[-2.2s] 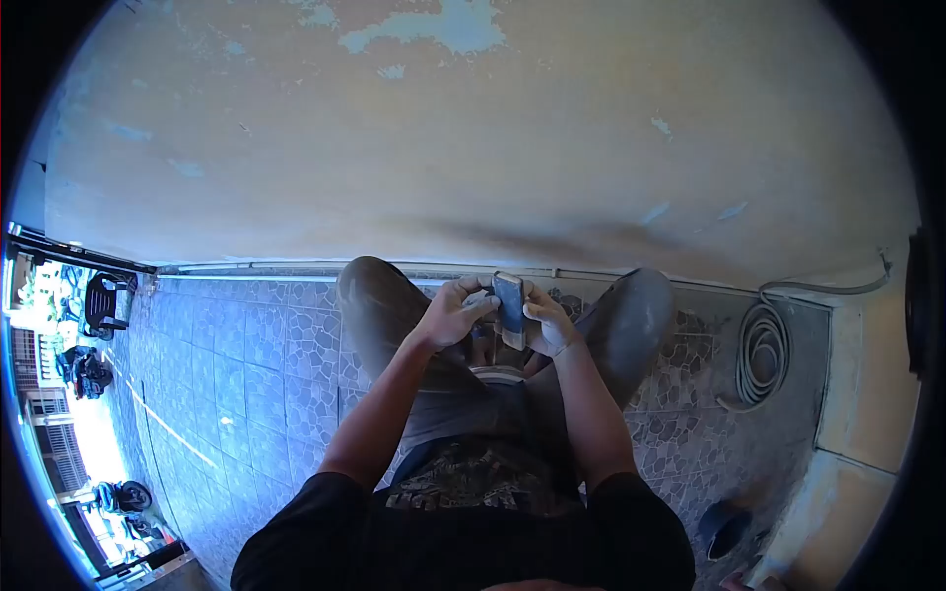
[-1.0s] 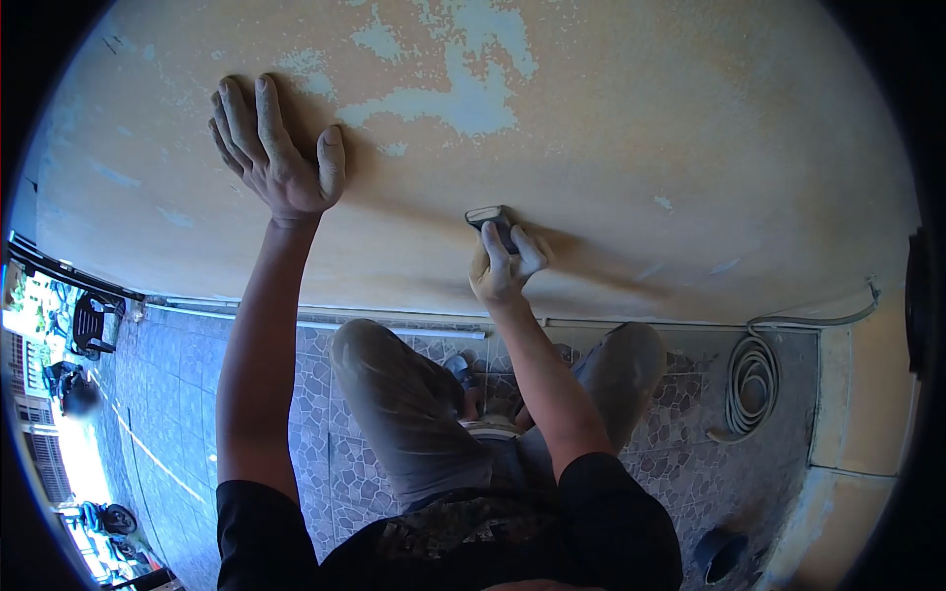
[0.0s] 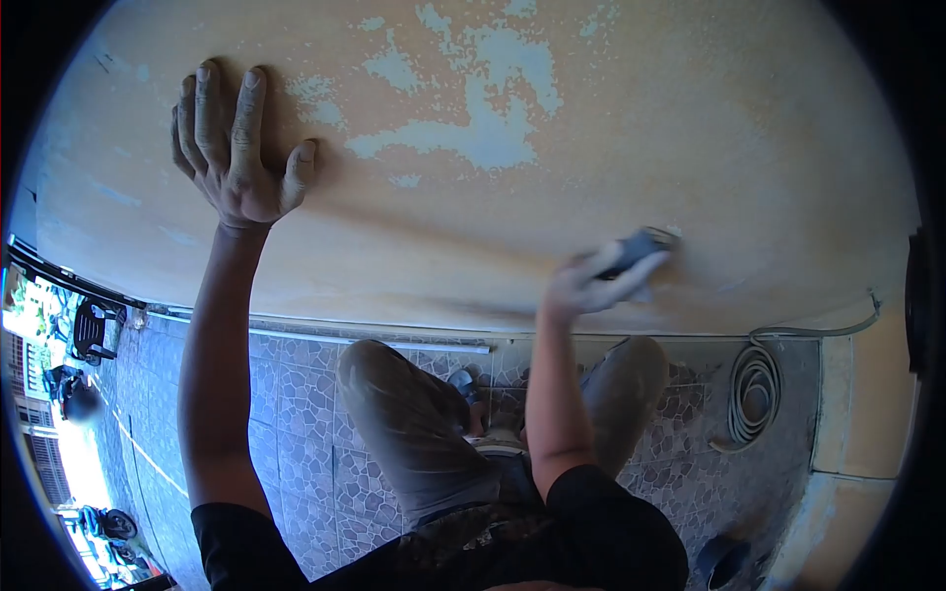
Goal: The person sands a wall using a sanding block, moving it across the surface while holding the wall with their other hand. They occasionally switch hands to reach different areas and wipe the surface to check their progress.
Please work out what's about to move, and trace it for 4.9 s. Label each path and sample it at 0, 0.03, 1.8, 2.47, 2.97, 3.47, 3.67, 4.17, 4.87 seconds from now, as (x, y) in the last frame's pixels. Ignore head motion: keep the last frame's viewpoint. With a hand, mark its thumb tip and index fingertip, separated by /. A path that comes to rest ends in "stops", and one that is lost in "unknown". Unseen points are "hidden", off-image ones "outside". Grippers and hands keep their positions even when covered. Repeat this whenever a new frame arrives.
dark gray sanding block: (636, 251) (593, 246) (614, 259) (667, 286) (650, 291) (608, 277) (602, 283) (650, 301) (489, 291)
left hand: (310, 139)/(257, 65) (307, 138)/(256, 65) (353, 165)/(325, 89) (346, 169)/(306, 95) (346, 169)/(308, 94) (343, 168)/(307, 92) (345, 170)/(307, 94) (339, 177)/(307, 102) (334, 174)/(299, 107)
right hand: (611, 249)/(654, 251) (565, 245)/(615, 242) (592, 262)/(625, 250) (648, 275)/(678, 286) (622, 280)/(655, 284) (569, 274)/(603, 270) (575, 277)/(610, 281) (637, 290)/(642, 296) (522, 289)/(527, 299)

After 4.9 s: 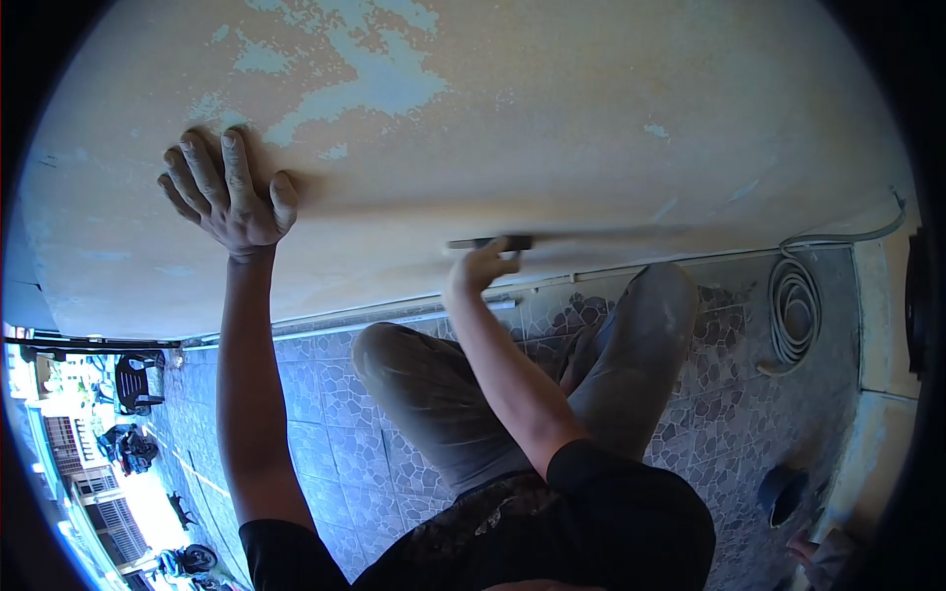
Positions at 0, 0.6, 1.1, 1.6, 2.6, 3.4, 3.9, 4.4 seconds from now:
dark gray sanding block: (492, 244) (565, 239) (681, 176) (703, 143) (604, 242) (630, 167) (657, 197) (619, 239)
left hand: (280, 172)/(224, 126) (282, 177)/(222, 134) (280, 178)/(221, 137) (285, 179)/(228, 138) (370, 107)/(308, 33) stops
right hand: (525, 235)/(534, 245) (567, 228)/(580, 233) (665, 181)/(686, 185) (681, 149)/(723, 154) (631, 221)/(640, 228) (609, 171)/(647, 178) (629, 190)/(655, 194) (629, 225)/(641, 233)

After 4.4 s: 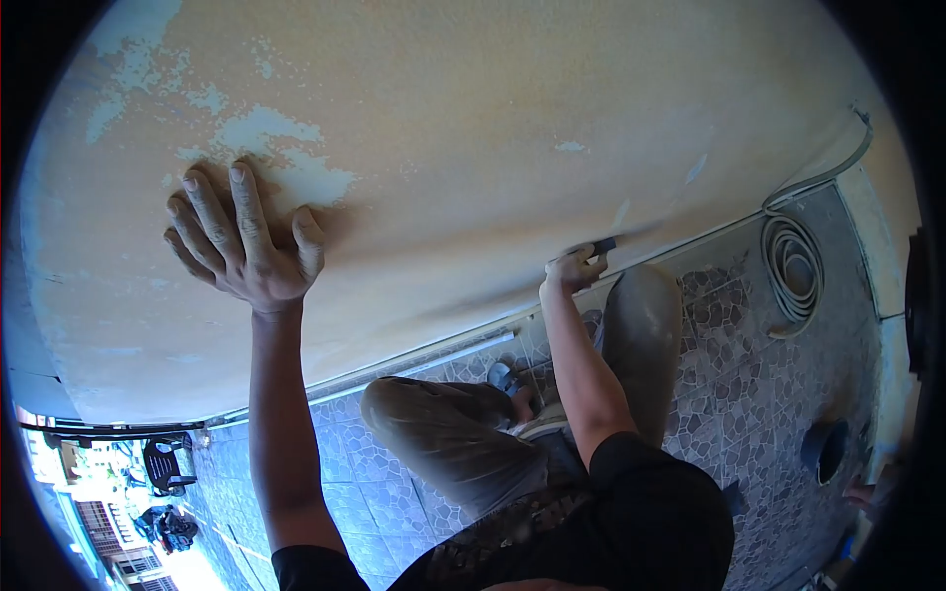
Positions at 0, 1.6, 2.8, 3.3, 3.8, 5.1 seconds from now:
dark gray sanding block: (590, 251) (553, 202) (677, 176) (656, 201) (651, 198) (423, 266)
left hand: (302, 209)/(234, 160) (309, 217)/(242, 167) (300, 236)/(241, 188) (292, 245)/(235, 198) stops
right hand: (595, 236)/(611, 240) (536, 209)/(568, 189) (666, 165)/(677, 165) (643, 197)/(663, 196) (632, 195)/(661, 194) (441, 258)/(449, 232)

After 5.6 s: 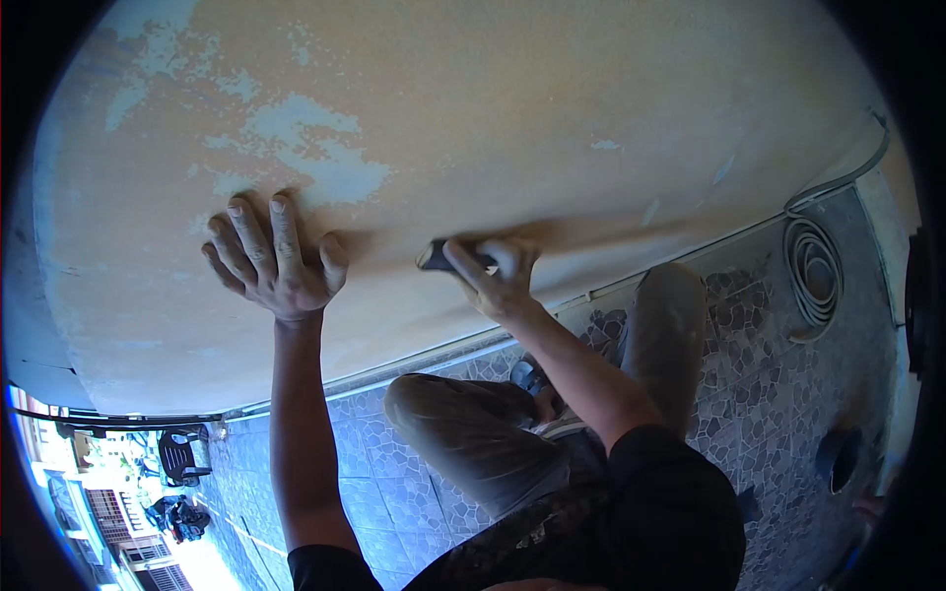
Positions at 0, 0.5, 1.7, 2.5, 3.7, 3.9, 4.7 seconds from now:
dark gray sanding block: (454, 256) (419, 254) (684, 126) (380, 196) (667, 106) (503, 79) (601, 49)
left hand: (329, 236)/(273, 191) (333, 239)/(276, 195) (230, 171)/(151, 122) (237, 211)/(160, 178) unknown
right hand: (473, 249)/(489, 222) (438, 245)/(453, 207) (639, 128)/(677, 109) (400, 191)/(402, 143) (601, 113)/(660, 89) (500, 98)/(563, 53) (535, 64)/(615, 24)

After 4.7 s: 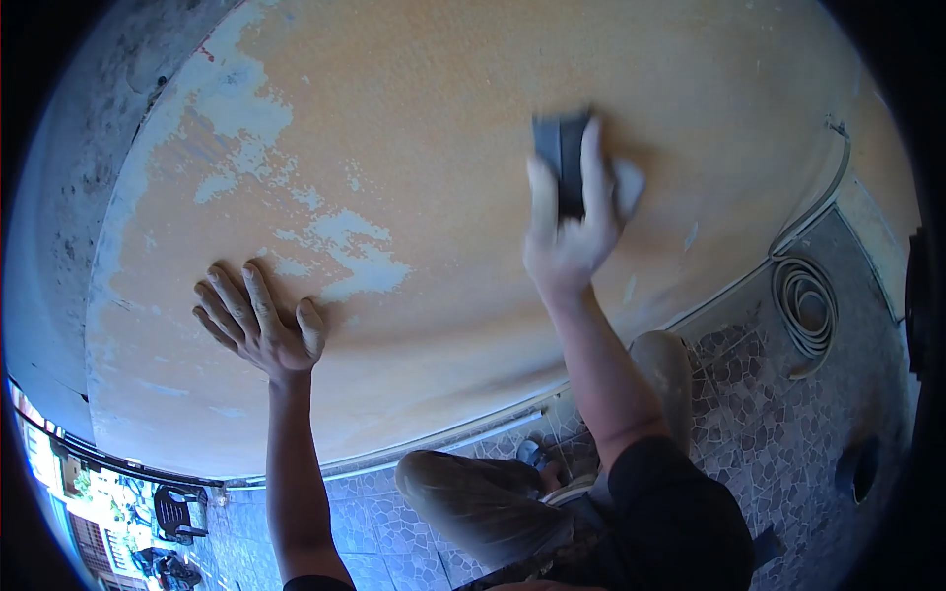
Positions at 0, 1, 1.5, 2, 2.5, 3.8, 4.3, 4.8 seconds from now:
dark gray sanding block: (563, 163) (499, 219) (592, 232) (662, 227) (625, 248) (537, 273) (502, 307) (521, 304)
left hand: (303, 298)/(244, 258) (302, 301)/(242, 263) (303, 304)/(244, 268) (309, 315)/(250, 281) (341, 321)/(270, 286) (451, 327)/(363, 290) (454, 339)/(373, 301) (455, 340)/(377, 294)
right hand: (515, 181)/(572, 140) (487, 227)/(511, 186) (561, 234)/(589, 212) (636, 240)/(648, 229) (588, 258)/(610, 242) (531, 276)/(557, 240) (504, 306)/(514, 285) (518, 309)/(531, 279)

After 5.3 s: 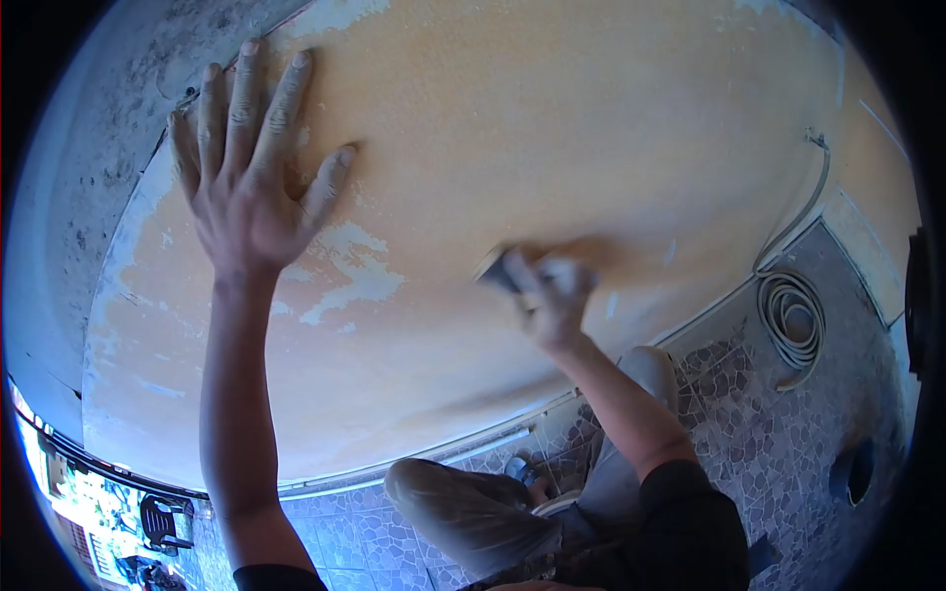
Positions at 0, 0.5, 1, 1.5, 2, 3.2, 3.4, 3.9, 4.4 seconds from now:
dark gray sanding block: (507, 272) (491, 264) (535, 218) (527, 273) (602, 243) (482, 118) (508, 299) (499, 257) (483, 182)
left hand: (348, 148)/(314, 67) (351, 145)/(315, 65) (332, 100)/(297, 36) (323, 91)/(283, 40) (324, 97)/(279, 47) (326, 98)/(288, 46) (331, 92)/(292, 39) stops
right hand: (514, 266)/(530, 235) (491, 270)/(505, 233) (516, 231)/(540, 190) (515, 281)/(532, 250) (587, 246)/(610, 225) (452, 130)/(500, 77) (487, 304)/(514, 274) (476, 267)/(505, 232) (452, 205)/(493, 150)

